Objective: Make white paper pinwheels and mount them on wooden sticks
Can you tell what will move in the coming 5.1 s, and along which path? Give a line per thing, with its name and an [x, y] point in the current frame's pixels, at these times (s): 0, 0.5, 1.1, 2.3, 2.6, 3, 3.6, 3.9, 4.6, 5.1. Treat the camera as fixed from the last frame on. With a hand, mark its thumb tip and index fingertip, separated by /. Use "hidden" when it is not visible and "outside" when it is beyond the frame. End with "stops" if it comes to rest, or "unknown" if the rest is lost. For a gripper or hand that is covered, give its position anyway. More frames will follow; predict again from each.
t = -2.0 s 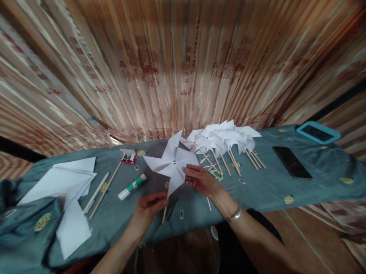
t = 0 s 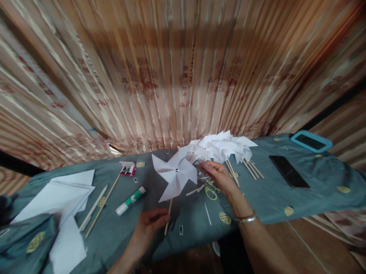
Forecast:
right hand: [202, 166]/[198, 168] [191, 172]/[189, 167] [187, 176]/[186, 172] [186, 177]/[185, 173] [187, 177]/[185, 173] [186, 178]/[183, 174] [196, 164]/[192, 161] [195, 168]/[191, 164] [188, 181]/[186, 170] [182, 186]/[181, 176]

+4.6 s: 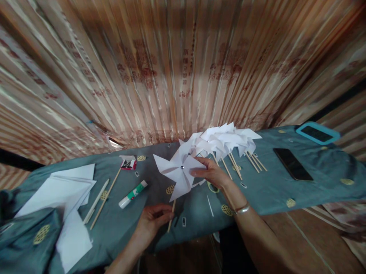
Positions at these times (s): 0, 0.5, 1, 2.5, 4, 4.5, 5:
white paper pinwheel on a wooden stick: [181, 169] [180, 167] [179, 166] [174, 165] [180, 164] [179, 164] [177, 163]
left hand: [175, 214]/[176, 214] [175, 212]/[175, 211] [171, 211]/[172, 211] [172, 208]/[173, 207] [174, 208]/[175, 207] [174, 207]/[175, 206] [173, 206]/[174, 204]
right hand: [190, 175]/[188, 164] [184, 180]/[183, 170] [194, 164]/[192, 158] [185, 172]/[185, 168] [198, 162]/[195, 160] [195, 164]/[194, 160] [193, 167]/[191, 164]

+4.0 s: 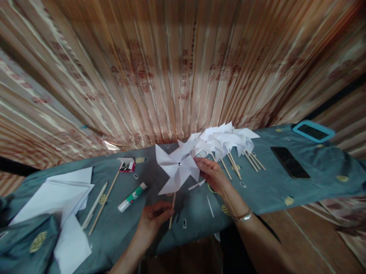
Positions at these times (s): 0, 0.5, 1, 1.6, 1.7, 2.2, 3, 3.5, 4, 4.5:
white paper pinwheel on a wooden stick: [180, 166] [178, 166] [176, 165] [177, 164] [177, 163] [176, 164] [172, 155] [198, 135] [192, 145] [191, 147]
left hand: [175, 211]/[176, 210] [174, 210]/[175, 208] [173, 208]/[174, 207] [176, 206]/[175, 204] [176, 206]/[175, 204] [177, 206]/[176, 204] [179, 197]/[178, 193] [180, 199]/[177, 191] [180, 205]/[179, 198] [178, 210]/[177, 202]
right hand: [198, 163]/[194, 161] [195, 166]/[193, 162] [192, 169]/[190, 165] [193, 169]/[191, 166] [192, 170]/[191, 166] [188, 175]/[186, 170] [172, 189]/[171, 190] [204, 161]/[201, 161] [206, 163]/[207, 166] [205, 164]/[208, 167]

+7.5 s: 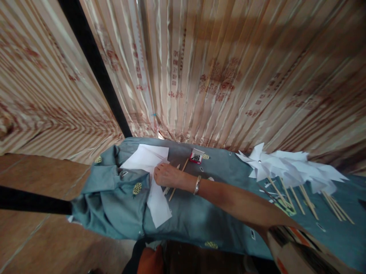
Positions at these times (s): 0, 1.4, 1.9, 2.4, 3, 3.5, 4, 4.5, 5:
square white paper sheet: [153, 164] [160, 164] [156, 163] [171, 159] [252, 212] [251, 207] [243, 201] [236, 203] [236, 203]
right hand: [157, 177]/[159, 181] [175, 171]/[176, 173] [168, 175]/[170, 177] [191, 156]/[190, 158] [282, 228]/[270, 221] [277, 233]/[267, 229] [250, 199]/[248, 200] [248, 197]/[248, 199] [248, 197]/[248, 199]

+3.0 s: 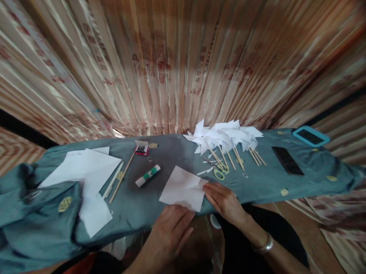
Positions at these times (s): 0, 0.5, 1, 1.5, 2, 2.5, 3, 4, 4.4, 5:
square white paper sheet: [183, 189] [186, 184] [183, 180] [181, 184] [181, 183] [181, 184] [180, 183] [185, 182] [184, 183] [187, 184]
left hand: [190, 226]/[194, 216] [182, 203]/[186, 200] [179, 205]/[188, 192] [184, 218]/[190, 197] [184, 216]/[190, 197] [185, 216]/[190, 196] [186, 215]/[190, 196] [184, 217]/[190, 198] [178, 224]/[183, 201] [175, 226]/[177, 203]
right hand: [207, 194]/[201, 191] [202, 199]/[197, 198] [191, 176]/[189, 178] [190, 175]/[190, 177] [191, 175]/[191, 176] [190, 175]/[191, 176] [188, 186]/[189, 173] [210, 190]/[199, 182] [204, 197]/[193, 194] [204, 189]/[199, 177]

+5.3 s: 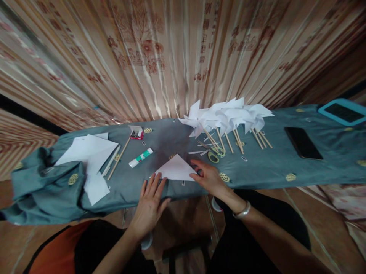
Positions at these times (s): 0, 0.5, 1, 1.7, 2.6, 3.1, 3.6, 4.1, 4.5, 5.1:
square white paper sheet: [176, 169] [184, 163] [176, 182] [175, 177] [184, 181] [176, 182] [173, 178] [175, 174] [174, 170] [165, 173]
scissors with light green handles: [213, 152] [213, 152] [213, 152] [213, 152] [213, 152] [213, 152] [212, 153] [213, 156] [204, 157] [193, 172]
left hand: [167, 197]/[167, 178] [175, 181]/[171, 161] [170, 187]/[181, 173] [172, 201]/[173, 177] [173, 169]/[176, 169] [167, 154]/[168, 160] [172, 160]/[172, 163] [175, 157]/[175, 160] [173, 152]/[174, 154] [167, 152]/[168, 153]
right hand: [192, 174]/[189, 161] [198, 166]/[197, 153] [183, 191]/[176, 179] [181, 186]/[174, 176] [190, 170]/[186, 167] [180, 171]/[182, 172] [212, 152]/[211, 149] [217, 160]/[216, 156] [207, 164]/[204, 154] [192, 172]/[185, 165]

